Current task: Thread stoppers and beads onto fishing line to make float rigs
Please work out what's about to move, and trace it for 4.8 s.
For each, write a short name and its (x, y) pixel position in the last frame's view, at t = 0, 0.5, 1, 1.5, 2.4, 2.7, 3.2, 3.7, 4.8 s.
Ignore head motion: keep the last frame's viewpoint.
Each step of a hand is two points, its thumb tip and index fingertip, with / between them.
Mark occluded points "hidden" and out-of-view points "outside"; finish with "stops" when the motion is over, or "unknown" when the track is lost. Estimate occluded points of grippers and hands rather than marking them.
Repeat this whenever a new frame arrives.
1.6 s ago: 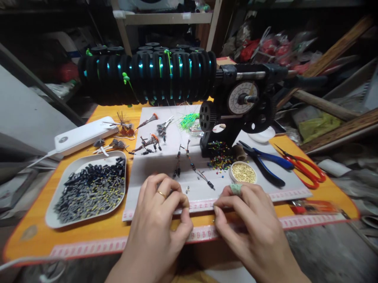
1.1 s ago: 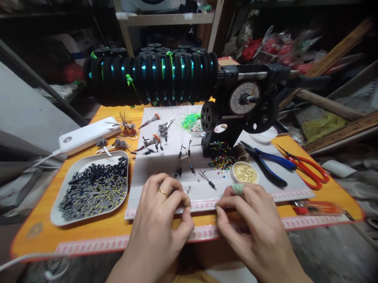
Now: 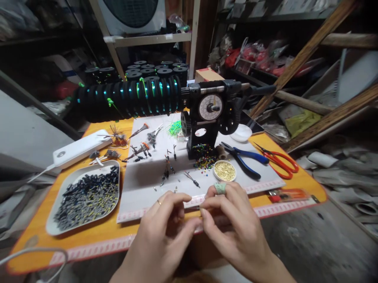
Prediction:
red-handled scissors: (280, 161) (280, 161) (280, 161) (280, 161) (280, 161) (280, 161) (280, 161) hidden outside
thin fishing line with stoppers: (196, 211) (184, 228) (184, 209) (186, 207) (198, 235) (196, 236) (202, 242) (204, 232) (181, 278)
left hand: (189, 215)/(193, 207) (161, 226)/(169, 232) (165, 208)/(170, 213) (164, 205)/(170, 209) (196, 208)/(201, 220) (190, 209)/(199, 211) (199, 220)/(201, 221) (195, 231)/(202, 225) (175, 229)/(191, 246)
right hand: (208, 208)/(203, 211) (205, 222)/(200, 227) (203, 205)/(201, 208) (205, 204)/(202, 207) (204, 254)/(206, 263) (204, 249)/(206, 257) (200, 274)/outside unknown

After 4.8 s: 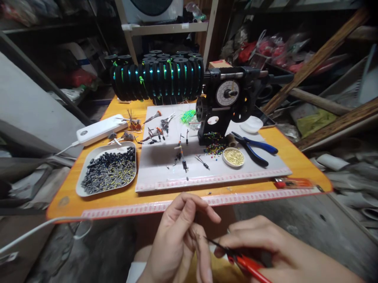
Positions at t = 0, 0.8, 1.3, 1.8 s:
red-handled scissors: (242, 261) (238, 258) (268, 191) (285, 152)
thin fishing line with stoppers: (196, 228) (196, 229) (193, 217) (193, 222)
left hand: (190, 195)/(205, 205) (193, 199)/(204, 207) (188, 195)/(204, 206) (188, 203)/(203, 213)
right hand: (242, 275)/(219, 242) (234, 277)/(212, 247) unknown

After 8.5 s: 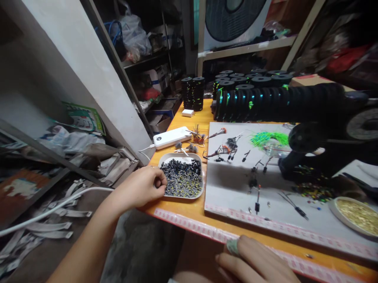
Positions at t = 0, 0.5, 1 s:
thin fishing line with stoppers: (189, 222) (193, 221) (195, 216)
left hand: (161, 187)/(165, 192) (165, 182)/(163, 183) (165, 185)/(165, 184)

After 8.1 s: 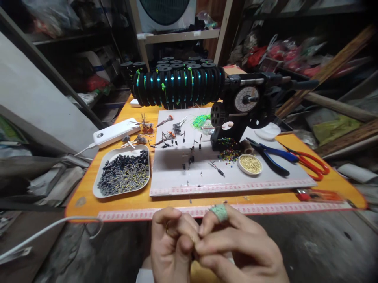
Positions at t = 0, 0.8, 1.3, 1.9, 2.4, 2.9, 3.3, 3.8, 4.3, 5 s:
thin fishing line with stoppers: (196, 241) (206, 229) (206, 228) (203, 231) (206, 236) (207, 224) (212, 222) (229, 221) (207, 219) (205, 208)
small brass swivel: hidden hidden hidden (200, 230) (205, 237) (211, 226) (209, 225) (206, 224) (203, 222) hidden
left hand: (184, 240)/(178, 216) (203, 234)/(203, 233) (197, 229)/(204, 231) (210, 230)/(192, 226) (211, 236)/(198, 224) (199, 226)/(197, 236) (201, 224)/(205, 217) (215, 231)/(235, 222) (190, 225)/(201, 234) (184, 208)/(195, 216)
right hand: (202, 248)/(200, 251) (212, 235)/(211, 245) (210, 243)/(214, 241) (207, 230)/(223, 233) (207, 231)/(228, 233) (220, 233)/(217, 233) (230, 235)/(229, 241) (247, 227)/(257, 240) (224, 223)/(229, 232) (227, 218)/(216, 226)

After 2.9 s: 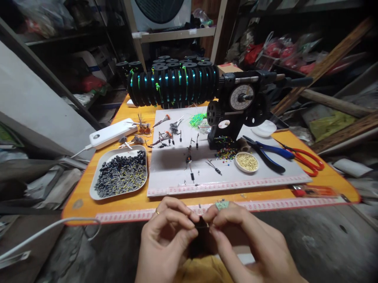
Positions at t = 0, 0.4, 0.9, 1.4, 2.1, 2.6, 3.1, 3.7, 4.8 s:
thin fishing line with stoppers: (203, 223) (208, 221) (224, 220) (202, 218) (201, 207) (203, 208) (207, 206) (190, 198) (191, 204)
small brass swivel: (207, 225) (205, 224) (202, 223) (199, 221) hidden hidden hidden hidden (192, 205)
left hand: (196, 226)/(193, 235) (198, 223)/(201, 216) (210, 229)/(231, 220) (186, 225)/(197, 234) (181, 208)/(191, 216) (190, 212)/(203, 209) (197, 212)/(206, 214) (195, 208)/(192, 218) (192, 205)/(190, 210)
right hand: (217, 232)/(213, 231) (226, 233)/(224, 239) (242, 225)/(251, 237) (219, 222)/(223, 230) (223, 216)/(212, 225) (216, 213)/(211, 230) unknown

